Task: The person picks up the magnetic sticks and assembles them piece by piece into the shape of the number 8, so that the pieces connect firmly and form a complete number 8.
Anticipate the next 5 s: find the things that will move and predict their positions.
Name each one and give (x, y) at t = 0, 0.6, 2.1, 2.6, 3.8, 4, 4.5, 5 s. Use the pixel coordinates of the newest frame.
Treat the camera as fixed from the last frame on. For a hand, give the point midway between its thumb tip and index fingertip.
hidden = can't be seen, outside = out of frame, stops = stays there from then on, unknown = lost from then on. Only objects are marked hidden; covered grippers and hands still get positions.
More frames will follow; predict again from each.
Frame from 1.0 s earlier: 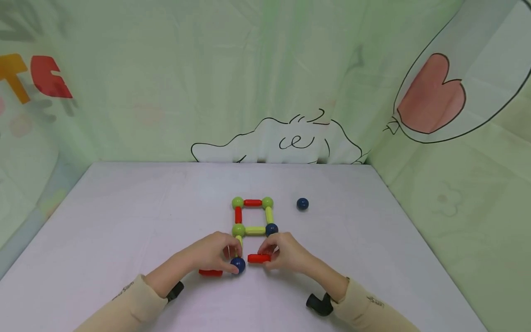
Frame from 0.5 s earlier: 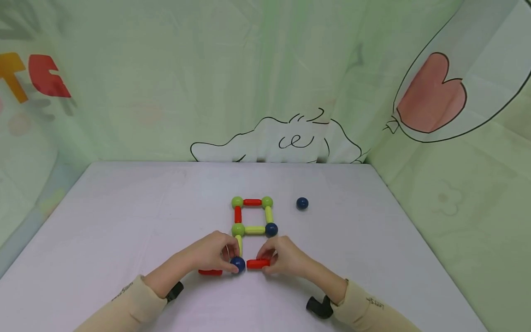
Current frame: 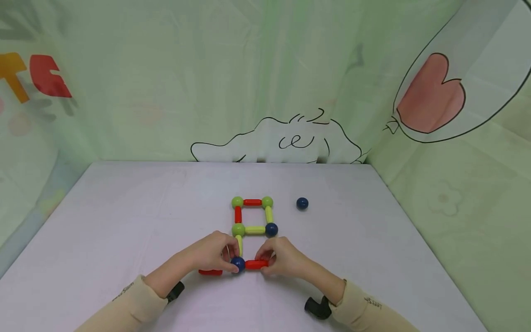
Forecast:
red magnetic stick: (211, 272) (211, 272) (211, 272) (211, 272) (212, 283) (213, 286) (227, 287) (249, 270)
right hand: (272, 265) (271, 265) (247, 279) (223, 285) (227, 286) (228, 289) (239, 288) (262, 273)

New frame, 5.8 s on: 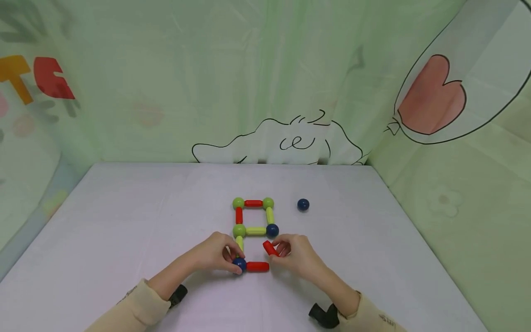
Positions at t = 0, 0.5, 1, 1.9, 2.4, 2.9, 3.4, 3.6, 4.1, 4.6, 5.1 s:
dark blue magnetic ball: (304, 205) (304, 205) (304, 205) (304, 205) (304, 205) (304, 205) (304, 205) (304, 205) (304, 204) (303, 207) (298, 219)
right hand: (283, 252) (287, 248) (285, 247) (285, 245) (287, 243) (298, 226) (311, 207) (315, 202) (315, 200) (315, 205) (310, 218)

